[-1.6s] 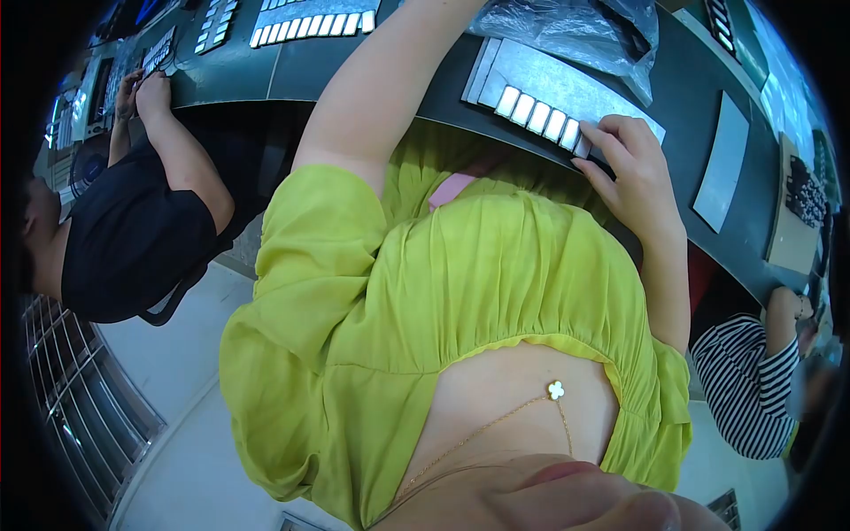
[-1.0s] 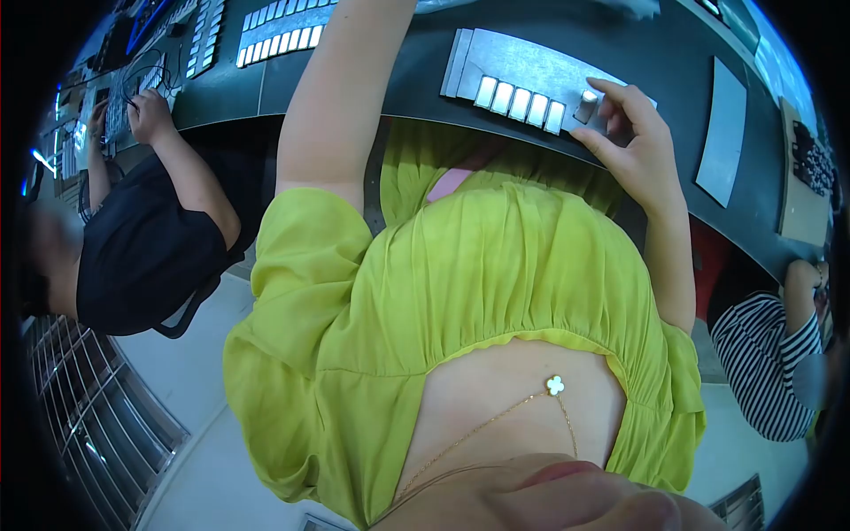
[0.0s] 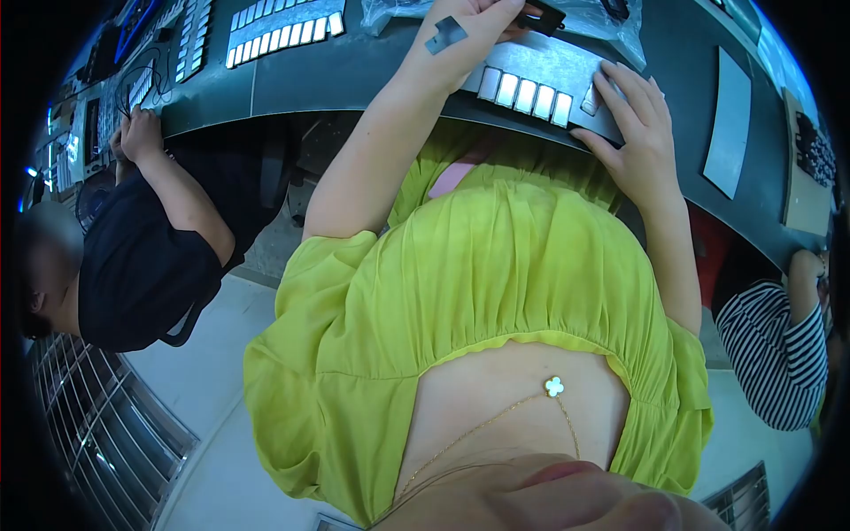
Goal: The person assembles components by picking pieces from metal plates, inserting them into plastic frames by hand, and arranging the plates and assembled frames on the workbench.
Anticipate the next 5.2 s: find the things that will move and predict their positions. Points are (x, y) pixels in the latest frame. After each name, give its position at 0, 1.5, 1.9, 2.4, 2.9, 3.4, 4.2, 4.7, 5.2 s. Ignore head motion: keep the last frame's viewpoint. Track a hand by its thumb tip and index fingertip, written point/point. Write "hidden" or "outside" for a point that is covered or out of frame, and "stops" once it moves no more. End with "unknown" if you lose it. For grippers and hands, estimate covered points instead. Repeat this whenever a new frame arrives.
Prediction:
small shiny metal piece: (590, 101) (588, 116) (589, 115) (590, 117) (654, 101) (647, 57) (585, 87) (573, 97) (576, 108)
black plastic frame: (537, 17) (534, 22) (534, 22) (534, 23) (530, 17) (547, 58) (561, 88) (567, 93) (572, 104)
right hand: (585, 127)/(600, 77) (585, 129)/(593, 97) (588, 133)/(601, 98) (587, 128)/(594, 97) (640, 111)/(637, 89) (657, 66)/(653, 37) (615, 72)/(611, 62) (589, 85)/(592, 72) (583, 97)/(595, 83)

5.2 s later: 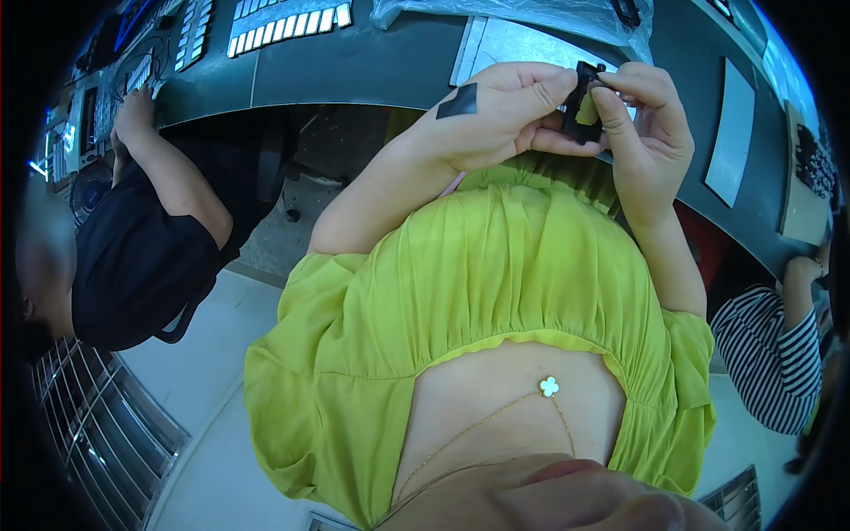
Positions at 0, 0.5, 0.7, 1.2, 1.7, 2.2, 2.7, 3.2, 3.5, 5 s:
small shiny metal piece: (587, 108) (589, 93) (588, 95) (601, 101) (592, 101) (599, 103) (600, 116) (595, 110) (612, 110) (726, 60)
black plastic frame: (583, 104) (588, 96) (585, 94) (591, 104) (589, 96) (600, 109) (600, 115) (594, 116) (612, 106) (726, 60)
left hand: (562, 66)/(598, 91) (563, 64)/(599, 85) (562, 63)/(597, 84) (573, 70)/(603, 90) (569, 63)/(600, 86) (596, 98)/(619, 100) (602, 128)/(611, 112) (598, 112)/(613, 107) (595, 113)/(592, 90) unknown
right hand: (594, 97)/(607, 84) (593, 104)/(605, 64) (592, 115)/(600, 67) (622, 94)/(630, 89) (603, 81)/(612, 69) (609, 97)/(612, 69) (612, 108)/(611, 92) (645, 74)/(610, 81) (638, 96)/(637, 81) unknown

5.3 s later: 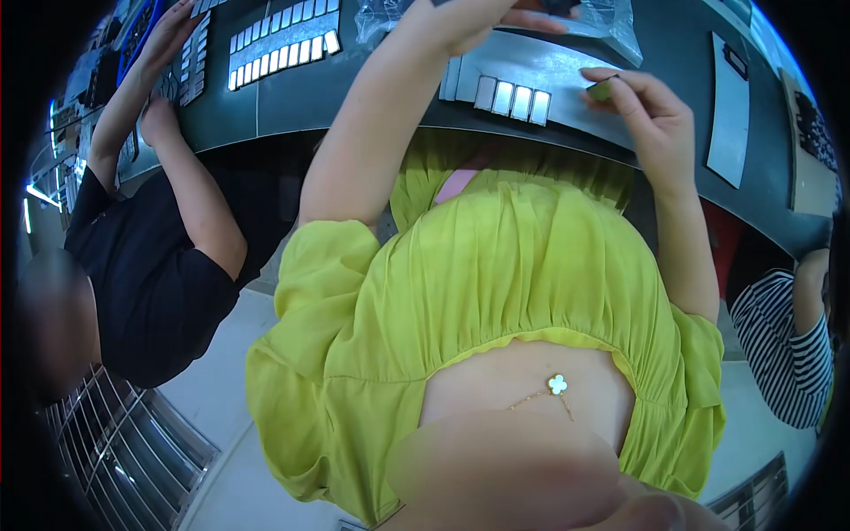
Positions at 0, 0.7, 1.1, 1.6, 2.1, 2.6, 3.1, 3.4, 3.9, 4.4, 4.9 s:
small shiny metal piece: (602, 90) (611, 33) (570, 47) (577, 46) (535, 63) (518, 61) (508, 67) (526, 70) (521, 71) (507, 50) (513, 52)
black plastic frame: (551, 7) (553, 39) (542, 59) (518, 60) (522, 60) (521, 55) (508, 67) (523, 61) (512, 67) (496, 50) (516, 50)
left hand: outside (564, 69)/outside (559, 89)/(538, 20) (549, 80)/(516, 38) (555, 86)/(513, 36) (547, 81)/(509, 31) (535, 87)/(510, 41) (532, 74)/(520, 44) (514, 76)/(504, 48) (487, 48)/(486, 22) (534, 87)/(522, 32)
right hand: (607, 87)/(598, 76) (618, 49)/(618, 23) (601, 57)/(594, 37) (607, 60)/(602, 39) (571, 68)/(569, 49) (555, 66)/(558, 56) (548, 74)/(550, 58) (552, 78)/(566, 56) (560, 69)/(558, 42) (538, 60)/(554, 27) (563, 78)/(565, 50)

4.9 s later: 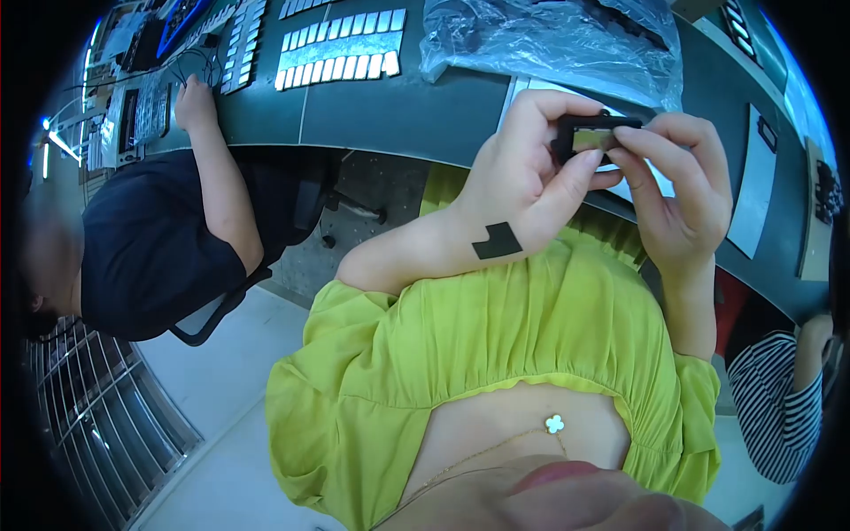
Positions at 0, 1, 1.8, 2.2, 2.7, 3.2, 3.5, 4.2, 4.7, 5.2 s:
small shiny metal piece: (592, 139) (622, 163) (617, 167) (610, 159) (771, 167) stops
black plastic frame: (595, 138) (625, 162) (620, 168) (610, 159) (771, 168) stops
small shiny metal piece: (588, 173) (588, 173) (588, 173) (588, 173) (588, 173) (588, 173) (588, 173) (603, 178) (628, 192) (733, 209)
left hand: (591, 160)/(588, 103) (595, 148)/(615, 124) (598, 158)/(599, 171) (594, 153)/(595, 161) (532, 103)/(544, 96) (491, 48)/(499, 32) (579, 29)/(581, 18) (652, 47)/(655, 28) (649, 35)/(636, 12) (639, 45)/(644, 12)
right hand: (616, 153)/(627, 131) (643, 165)/(647, 169) (641, 149)/(656, 183) (635, 153)/(646, 176) (783, 173)/(777, 185) (755, 169)/(756, 164) (624, 192)/(626, 170) (600, 212)/(614, 182) (644, 206)/(649, 198) (737, 223)/(752, 207)

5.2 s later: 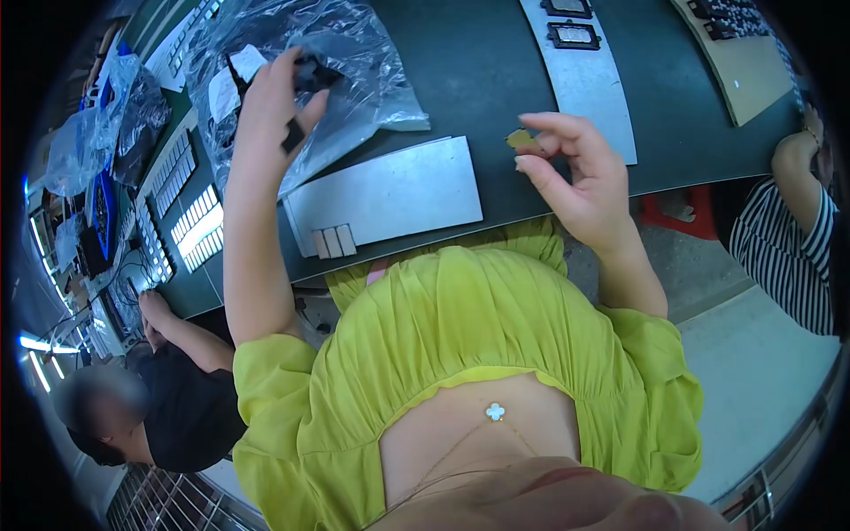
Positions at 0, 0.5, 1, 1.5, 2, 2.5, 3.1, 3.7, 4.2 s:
small shiny metal piece: (574, 36) (574, 36) (574, 36) (577, 39) (593, 37) (585, 43) (570, 31) (551, 34) (551, 34)
black plastic frame: (574, 36) (574, 36) (574, 36) (577, 39) (593, 37) (585, 43) (570, 31) (551, 34) (551, 34)
small shiny metal piece: (523, 141) (456, 157) (379, 141) (336, 158) (322, 170) (312, 175) (351, 154) (333, 157) (363, 109)
left hand: (320, 88)/(303, 55) (435, 155)/(432, 142) (353, 142)/(352, 130) (310, 163)/(310, 152) (293, 178)/(293, 165) (284, 186)/(284, 173) (322, 167)/(323, 155) (284, 160)/(304, 154) (316, 57)/(309, 64)
right hand: (521, 161)/(527, 126) (462, 178)/(459, 139) (603, 50)/(599, 27) (572, 46)/(561, 18) (592, 31)/(591, 20) (592, 57)/(575, 22) (580, 45)/(577, 14) (356, 167)/(324, 158) (369, 117)/(354, 91)

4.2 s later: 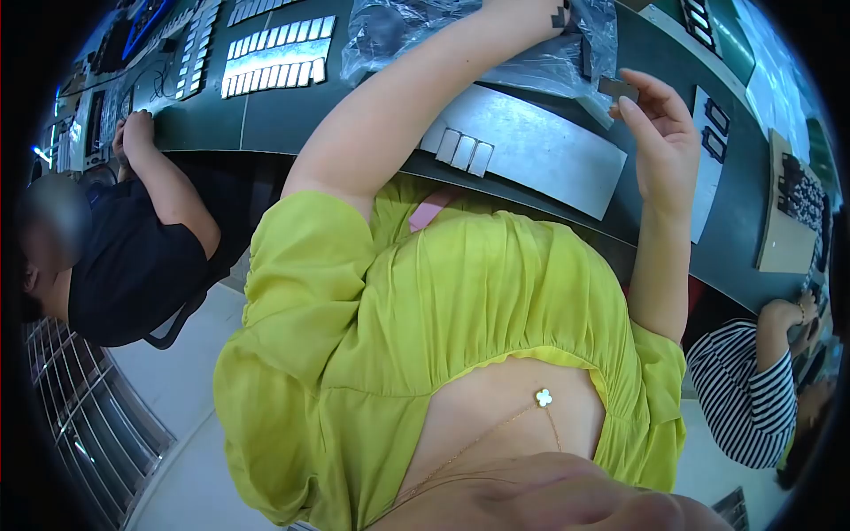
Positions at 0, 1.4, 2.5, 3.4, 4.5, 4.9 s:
small shiny metal piece: (618, 89) (592, 21) (554, 34) (560, 31) (588, 53) (720, 175)
black plastic frame: hidden (537, 51) (550, 33) (556, 31) (592, 53) (720, 176)
left hand: (558, 5)/(540, 2) (502, 37)/(511, 14) (533, 57)/(540, 12) (534, 65)/(539, 13) (529, 43)/(534, 20) (497, 21)/(508, 12)
right hand: (623, 100)/(623, 73) (606, 31)/(606, 10) (561, 43)/(564, 15) (569, 32)/(595, 15) (607, 60)/(606, 49) (728, 181)/(737, 172)

